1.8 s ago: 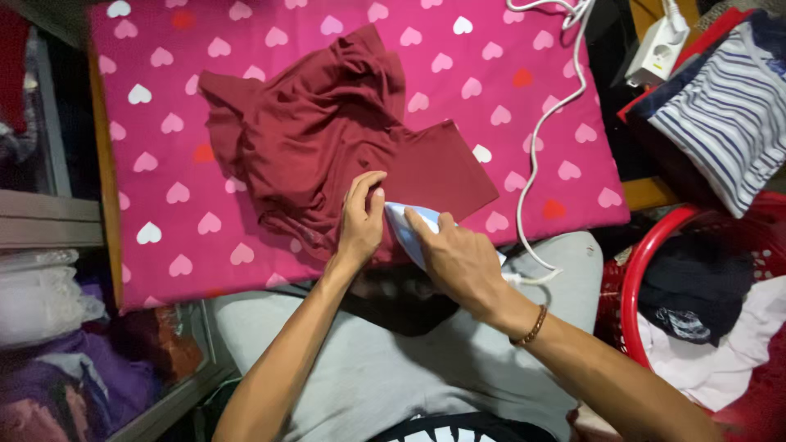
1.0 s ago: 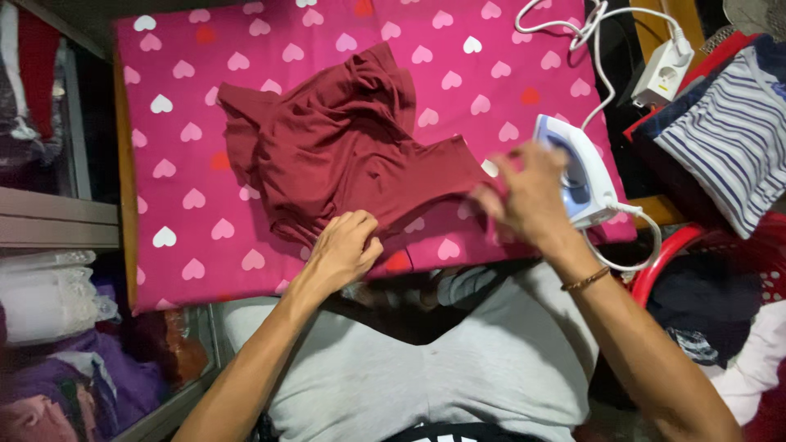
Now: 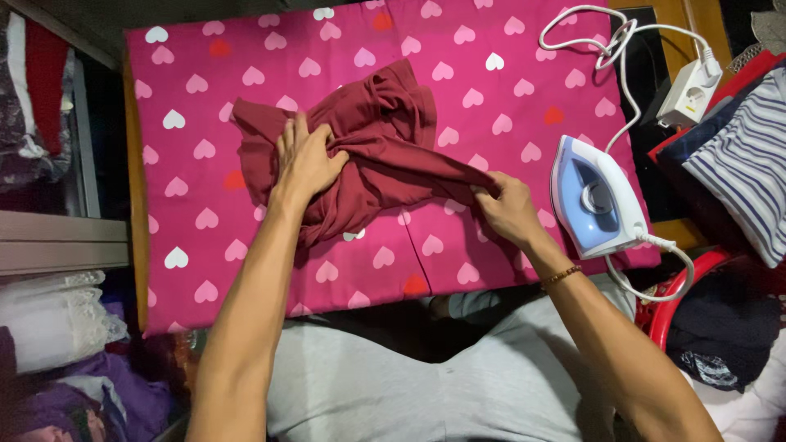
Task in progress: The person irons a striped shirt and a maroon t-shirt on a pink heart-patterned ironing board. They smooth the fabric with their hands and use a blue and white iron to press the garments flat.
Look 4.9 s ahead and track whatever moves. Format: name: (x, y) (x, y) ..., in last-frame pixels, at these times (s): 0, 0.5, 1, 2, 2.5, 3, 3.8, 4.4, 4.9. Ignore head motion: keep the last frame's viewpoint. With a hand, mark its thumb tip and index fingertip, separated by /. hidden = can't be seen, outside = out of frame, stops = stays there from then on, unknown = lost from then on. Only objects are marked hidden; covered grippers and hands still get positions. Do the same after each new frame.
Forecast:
maroon t-shirt: (354, 153) (365, 262) (374, 196) (355, 164) (356, 170) (344, 177) stops
blue and white iron: (596, 199) (596, 199) (596, 199) (596, 199) (596, 199) (582, 188) (489, 190) (435, 145) (429, 148)
left hand: (344, 153)/(327, 136) (329, 271)/(316, 273) (349, 139)/(335, 136) (395, 209)/(396, 186) (406, 230)/(405, 203) (486, 186)/(474, 166) (447, 209)/(441, 184) (429, 223)/(386, 160) (429, 227)/(385, 164)
right hand: (475, 185)/(473, 179) (485, 200)/(481, 213) (507, 171)/(504, 183) (448, 197)/(464, 186) (451, 215)/(469, 224) (578, 169)/(611, 152) (491, 172)/(499, 149) (430, 120)/(430, 101) (425, 126)/(425, 105)

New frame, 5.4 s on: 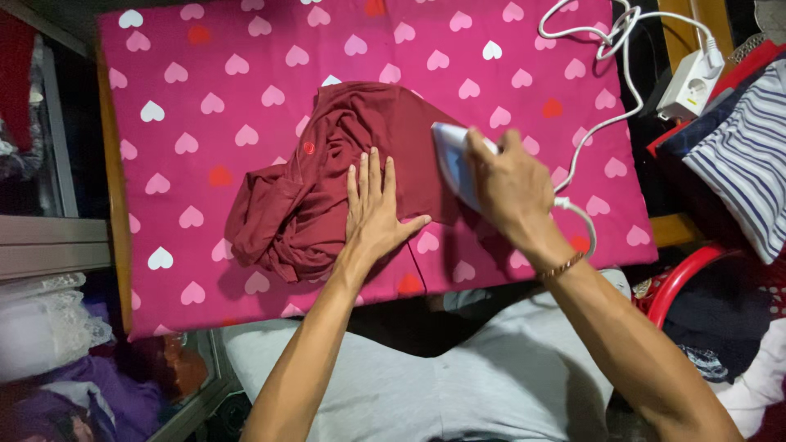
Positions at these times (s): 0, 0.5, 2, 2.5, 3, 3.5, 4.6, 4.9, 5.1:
blue and white iron: (469, 169) (436, 195) (431, 140) (490, 169) (439, 173) (429, 194) (460, 154) (435, 164) (431, 138)
left hand: (429, 220)/(386, 155) (395, 221)/(388, 201) (392, 214)/(385, 208) (423, 198)/(405, 167) (412, 190)/(389, 150) (395, 180)/(384, 154) (409, 193)/(391, 159) stops
right hand: (471, 155)/(469, 135) (440, 184)/(436, 157) (438, 121)/(429, 92) (487, 152)/(489, 126) (444, 161)/(440, 133) (425, 178)/(424, 150) (450, 121)/(456, 111) (435, 147)/(430, 119) (424, 108)/(426, 95)

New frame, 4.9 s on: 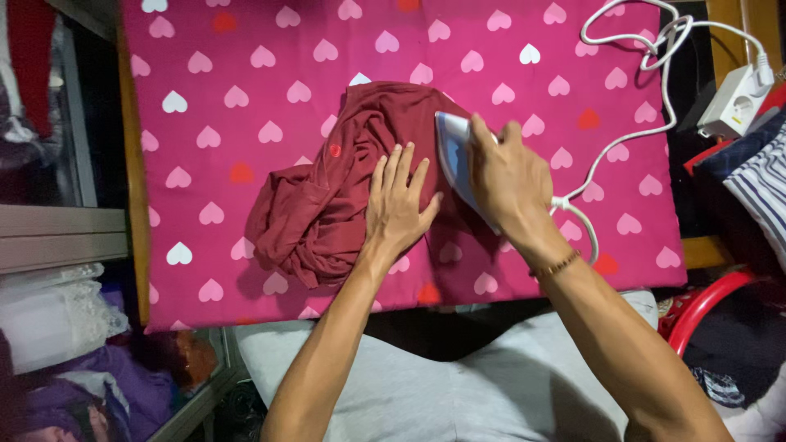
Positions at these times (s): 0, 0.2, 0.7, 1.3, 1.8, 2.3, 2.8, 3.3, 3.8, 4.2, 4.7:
maroon t-shirt: (359, 174) (359, 174) (359, 174) (359, 174) (359, 174) (388, 166) (410, 184) (455, 204) (370, 228) (328, 173) (327, 176)
blue and white iron: (470, 166) (468, 138) (454, 157) (495, 204) (602, 168) (623, 173) stops
left hand: (438, 196)/(423, 157) (438, 193)/(424, 159) (427, 180)/(416, 151) (455, 188)/(441, 157) (462, 224)/(456, 188) (304, 217)/(285, 203) (406, 217)/(406, 203) (438, 180)/(397, 113) (300, 187)/(291, 171) (339, 195)/(308, 166) (371, 269)/(359, 259)
right hand: (475, 150)/(472, 120) (467, 107)/(471, 94) (458, 145)/(459, 115) (504, 201)/(503, 167) (604, 140)/(629, 111) (397, 227)/(401, 195) (428, 249)/(420, 209) (579, 203)/(560, 211) (484, 225)/(483, 218) (468, 168)/(472, 165) (483, 170)/(483, 174)

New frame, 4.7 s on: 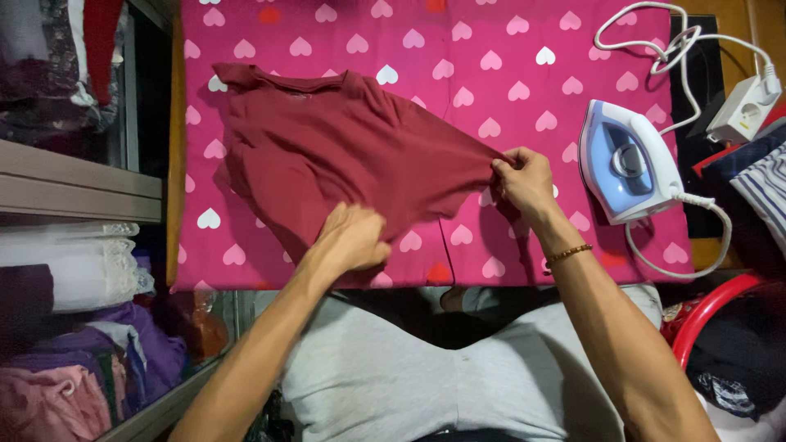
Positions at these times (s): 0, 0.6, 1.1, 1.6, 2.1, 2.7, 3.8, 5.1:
blue and white iron: (628, 162) (628, 162) (628, 162) (628, 162) (628, 158) (545, 173) (445, 163) (428, 200)
left hand: (381, 248)/(370, 239) (401, 130)/(414, 107) (426, 135)/(429, 108) (442, 226)/(439, 217) (484, 205)/(480, 167) (454, 186)/(437, 148) (417, 195)/(391, 154) (376, 174)/(373, 147)
right hand: (494, 160)/(495, 164) (488, 178)/(488, 183) (495, 167)/(495, 174) (499, 167)/(500, 177) (583, 138)/(610, 127) (551, 148)/(563, 119) (443, 147)/(448, 124) (429, 199)/(424, 169)

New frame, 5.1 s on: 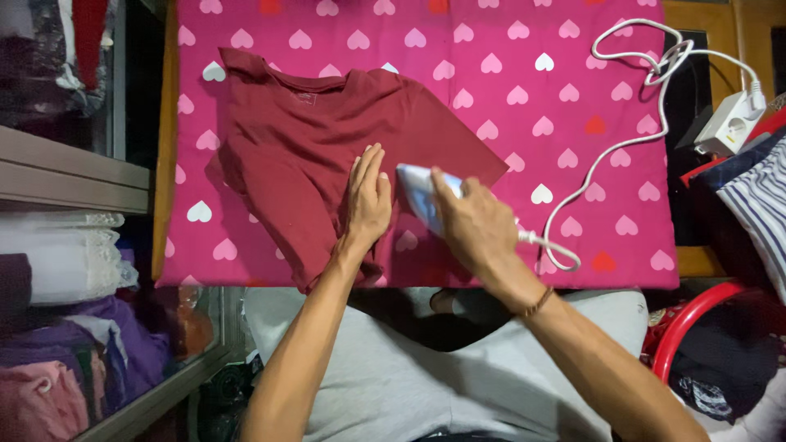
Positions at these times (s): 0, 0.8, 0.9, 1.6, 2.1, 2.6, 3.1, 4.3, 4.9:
maroon t-shirt: (338, 153) (338, 153) (338, 153) (338, 153) (338, 153) (338, 153) (338, 153) (373, 246) (398, 192)
blue and white iron: (436, 203) (469, 143) (466, 134) (453, 135) (451, 182) (553, 176) (601, 175) stops
left hand: (383, 176)/(381, 149) (436, 190)/(418, 149) (433, 189)/(417, 150) (424, 188)/(410, 155) (418, 191)/(402, 154) (418, 218)/(415, 171) (369, 243)/(364, 190) (374, 247)/(374, 246) (401, 106)/(371, 95)
right hand: (438, 201)/(433, 172) (467, 122)/(473, 102) (463, 109)/(470, 95) (451, 107)/(455, 93) (456, 175)/(452, 145) (555, 153)/(564, 131) (458, 212)/(471, 189) (515, 218)/(507, 220) (518, 159)/(511, 158)

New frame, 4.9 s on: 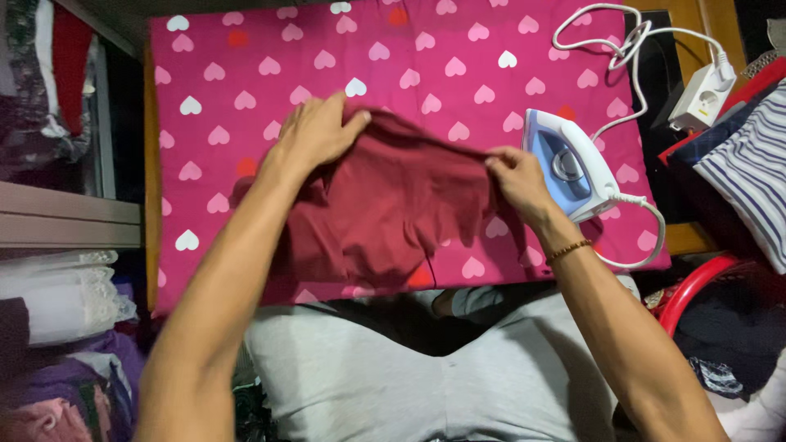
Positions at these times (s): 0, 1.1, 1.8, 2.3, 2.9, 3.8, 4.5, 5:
maroon t-shirt: (375, 203) (357, 195) (344, 194) stops
blue and white iron: (569, 167) (569, 167) (542, 162) (452, 196) (431, 245) (487, 200) (450, 199) (438, 183)
left hand: (364, 119)/(336, 112) (374, 279)/(376, 256) (473, 225)/(467, 220) (382, 268)/(380, 255) (368, 275)/(367, 257) (415, 209)/(404, 177) (403, 200)/(390, 166) (400, 198)/(388, 165)
right hand: (488, 158)/(483, 158) (481, 208)/(496, 196) (546, 146)/(558, 120) (449, 190)/(452, 166) (424, 247)/(428, 219) (478, 177)/(491, 158) (441, 178)/(454, 167) (431, 170)/(446, 158)

